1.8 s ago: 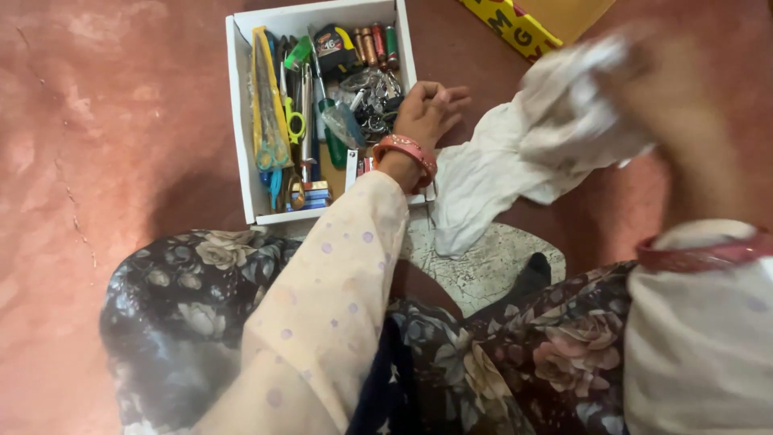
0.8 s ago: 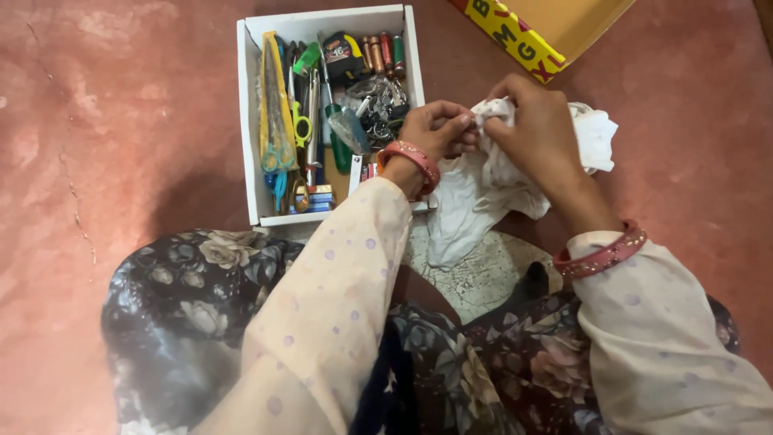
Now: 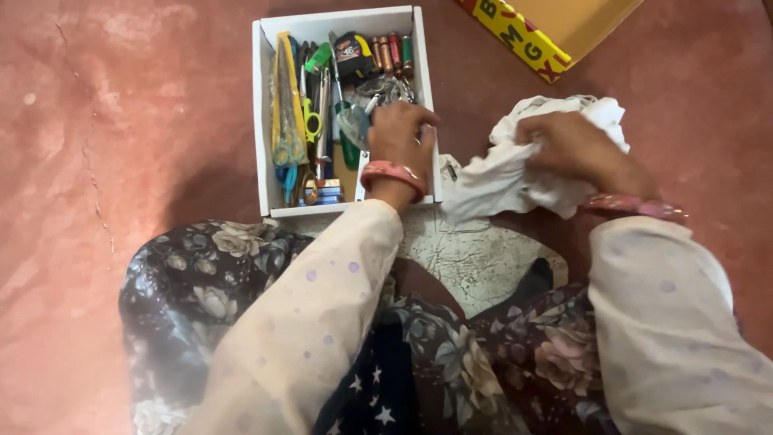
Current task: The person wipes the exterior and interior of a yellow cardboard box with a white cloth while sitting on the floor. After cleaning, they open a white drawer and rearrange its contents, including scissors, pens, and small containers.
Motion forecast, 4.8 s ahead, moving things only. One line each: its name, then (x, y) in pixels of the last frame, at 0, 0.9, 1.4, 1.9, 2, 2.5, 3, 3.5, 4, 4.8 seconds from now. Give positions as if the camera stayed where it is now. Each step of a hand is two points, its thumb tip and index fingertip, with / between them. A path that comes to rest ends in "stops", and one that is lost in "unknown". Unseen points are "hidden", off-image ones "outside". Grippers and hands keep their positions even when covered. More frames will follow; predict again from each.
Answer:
white cloth: (531, 163) (548, 159) (528, 157) (510, 166) (510, 166) (510, 164) (509, 170) (513, 165) (534, 147) (513, 166)
small metal pin: (451, 172) hidden hidden hidden hidden (478, 126) (472, 130) (487, 126) (483, 126) (479, 126)
left hand: (429, 134)/(435, 130) (477, 164)/(477, 152) (474, 137)/(473, 125) (472, 129)/(469, 115) (473, 130)/(470, 117) (477, 128)/(474, 120) (476, 131)/(472, 117) (481, 137)/(482, 119) (478, 131)/(478, 119) (481, 130)/(477, 123)
right hand: (529, 165)/(521, 150) (559, 148)/(548, 134) (520, 133)/(519, 118) (483, 135)/(494, 107) (487, 132)/(495, 107) (492, 131)/(496, 108) (485, 135)/(492, 112) (493, 121)/(505, 101) (533, 116)/(547, 96) (489, 139)/(491, 113)

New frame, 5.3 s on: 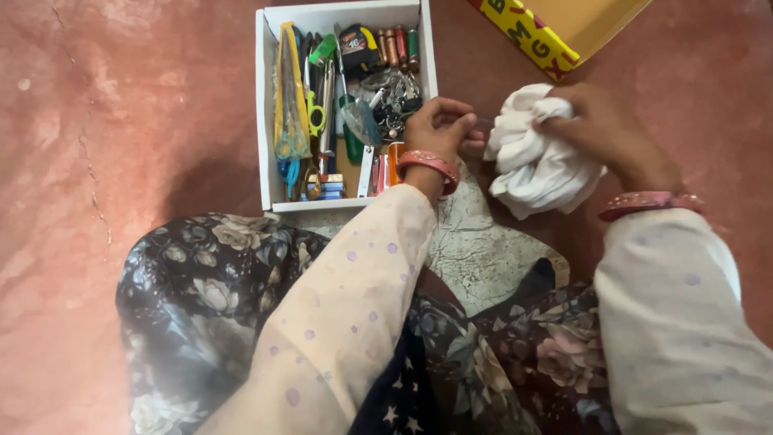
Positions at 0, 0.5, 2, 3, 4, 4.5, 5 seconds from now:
white cloth: (540, 155) (538, 158) (663, 81) (546, 149) (562, 127) (516, 140) (524, 154)
white box of stationery and tools: (348, 106) (348, 106) (321, 92) (306, 95) stops
left hand: (471, 116)/(467, 111) (399, 103)/(402, 88) (412, 139)/(414, 126) (407, 226)/(414, 176) (397, 104)/(398, 66) (396, 106)/(400, 47) (447, 85)/(465, 44)
right hand: (536, 127)/(535, 115) (536, 128)/(542, 95) (730, 68)/(769, 50) (520, 193)/(540, 117) (588, 105)/(605, 81) (517, 145)/(525, 106) (534, 147)/(541, 117)

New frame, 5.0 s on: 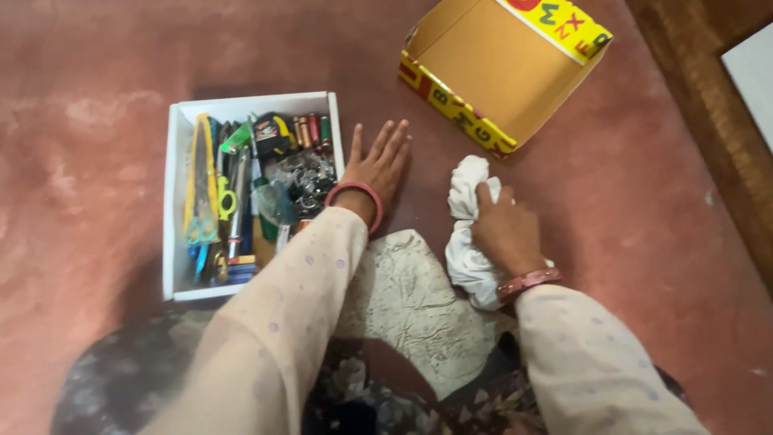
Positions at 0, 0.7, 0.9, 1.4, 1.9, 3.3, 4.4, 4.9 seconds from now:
white cloth: (475, 230) (470, 231) (463, 243) (568, 143) (452, 167) (440, 161) (627, 161) (607, 165)
yellow alphabet-print cardboard box lid: (505, 70) (489, 77) (472, 77) (459, 89) (490, 110) (566, 118) (512, 138) (558, 154)
left hand: (395, 172)/(408, 137) (460, 139)/(459, 135) (461, 144)/(465, 139) (438, 161)/(435, 127) (422, 222)/(432, 209) (388, 118)/(409, 168) (566, 95)/(534, 95) (483, 75)/(493, 118)
right hand: (484, 223)/(486, 195) (437, 238)/(458, 175) (445, 226)/(449, 176) (564, 132)/(597, 105) (458, 184)/(465, 139) (446, 169)/(460, 136) (684, 57)/(698, 43) (589, 94)/(617, 69)

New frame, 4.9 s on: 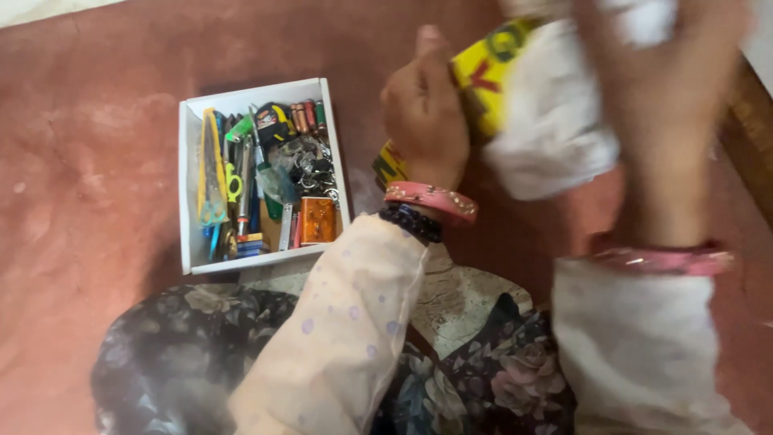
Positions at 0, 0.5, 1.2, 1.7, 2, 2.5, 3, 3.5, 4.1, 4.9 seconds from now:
white cloth: (562, 103) (568, 103) (450, 113) (645, 90) (592, 84) (432, 101) (582, 62) (443, 119) (621, 78) (664, 85)
yellow alphabet-print cardboard box lid: (489, 91) (503, 105) (601, 37) (530, 107) (493, 95) outside (487, 108) (548, 15) (515, 102) (525, 72)
left hand: (429, 29)/(453, 74) (428, 62)/(441, 116) (419, 61)/(432, 102) (419, 82)/(415, 136) (475, 73)/(463, 84) (396, 50)/(419, 73) (387, 97)/(407, 139) (397, 101)/(419, 128) (452, 134)/(420, 165) (410, 28)/(424, 90)
right hand: (530, 31)/(560, 3) (603, 29)/outside (465, 99)/(473, 52) outside outside (452, 92)/(475, 38) (584, 22)/outside (458, 89)/(466, 32) (665, 11)/outside outside

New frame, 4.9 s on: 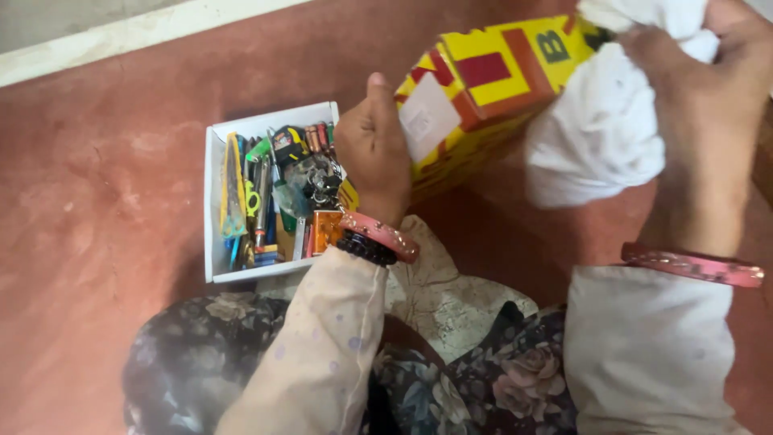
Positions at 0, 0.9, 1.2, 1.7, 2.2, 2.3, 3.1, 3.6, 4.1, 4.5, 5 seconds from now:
white cloth: (604, 109) (572, 102) (385, 134) (500, 175) (383, 202) (434, 159) (373, 145) (495, 138) (428, 204) (469, 120) (648, 101)
yellow alphabet-print cardboard box lid: (483, 103) (492, 82) (446, 102) (417, 148) (434, 148) (428, 158) (426, 157) (417, 151) (423, 153) (400, 110) (451, 140)
left hand: (382, 72)/(402, 121) (368, 43)/(384, 73) (327, 145)/(351, 126) (341, 188)/(342, 191) (348, 197)/(348, 192) (349, 202)/(350, 199) (343, 202)/(346, 198) (345, 201)/(340, 202) (348, 200)/(350, 203) (366, 157)/(344, 143) (425, 216)/(439, 204)
right hand: (629, 38)/(631, 8) (615, 45)/(637, 12) (385, 153)/(402, 106) (492, 147)/(520, 120) (374, 171)/(356, 155) (440, 124)/(432, 110) (355, 131)/(332, 111) (498, 121)/(506, 97) (419, 207)/(424, 170) (494, 114)/(510, 81) (728, 72)/(737, 68)

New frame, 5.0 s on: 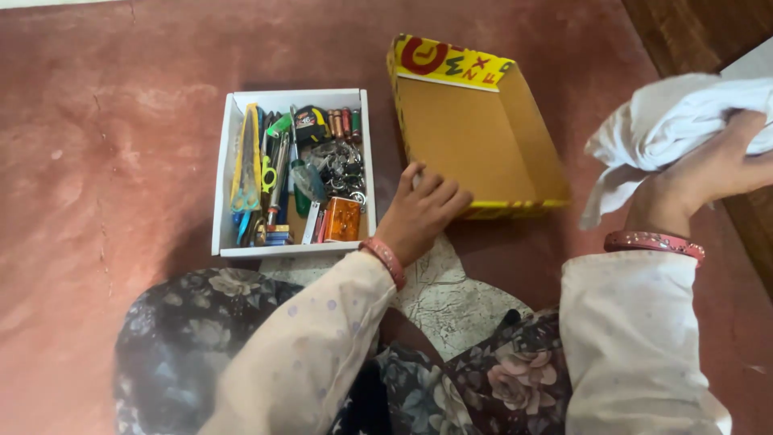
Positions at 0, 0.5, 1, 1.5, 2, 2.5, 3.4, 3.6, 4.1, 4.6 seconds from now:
white cloth: (670, 127) (452, 154) (447, 189) (484, 166) (485, 170) (437, 162) (499, 185) (492, 182) (437, 170) (444, 240)
yellow alphabet-print cardboard box lid: (473, 130) (441, 161) (464, 192) (474, 192) (472, 199) stops
left hand: (445, 203)/(463, 194) (403, 219)/(405, 219) (393, 211)/(381, 167) (386, 218)/(384, 166) (385, 225)/(385, 169) (385, 221)/(389, 168) (384, 223)/(384, 169) (384, 223)/(385, 170) (388, 218)/(387, 170) (383, 222)/(378, 172)
right hand: (753, 114)/(758, 112) (472, 153)/(475, 120) (433, 256)/(436, 199) (458, 191)/(490, 146) (483, 170)/(499, 141) (431, 171)/(436, 138) (501, 170)/(532, 156) (488, 172)/(516, 147) (422, 170)/(422, 131) (436, 250)/(405, 236)

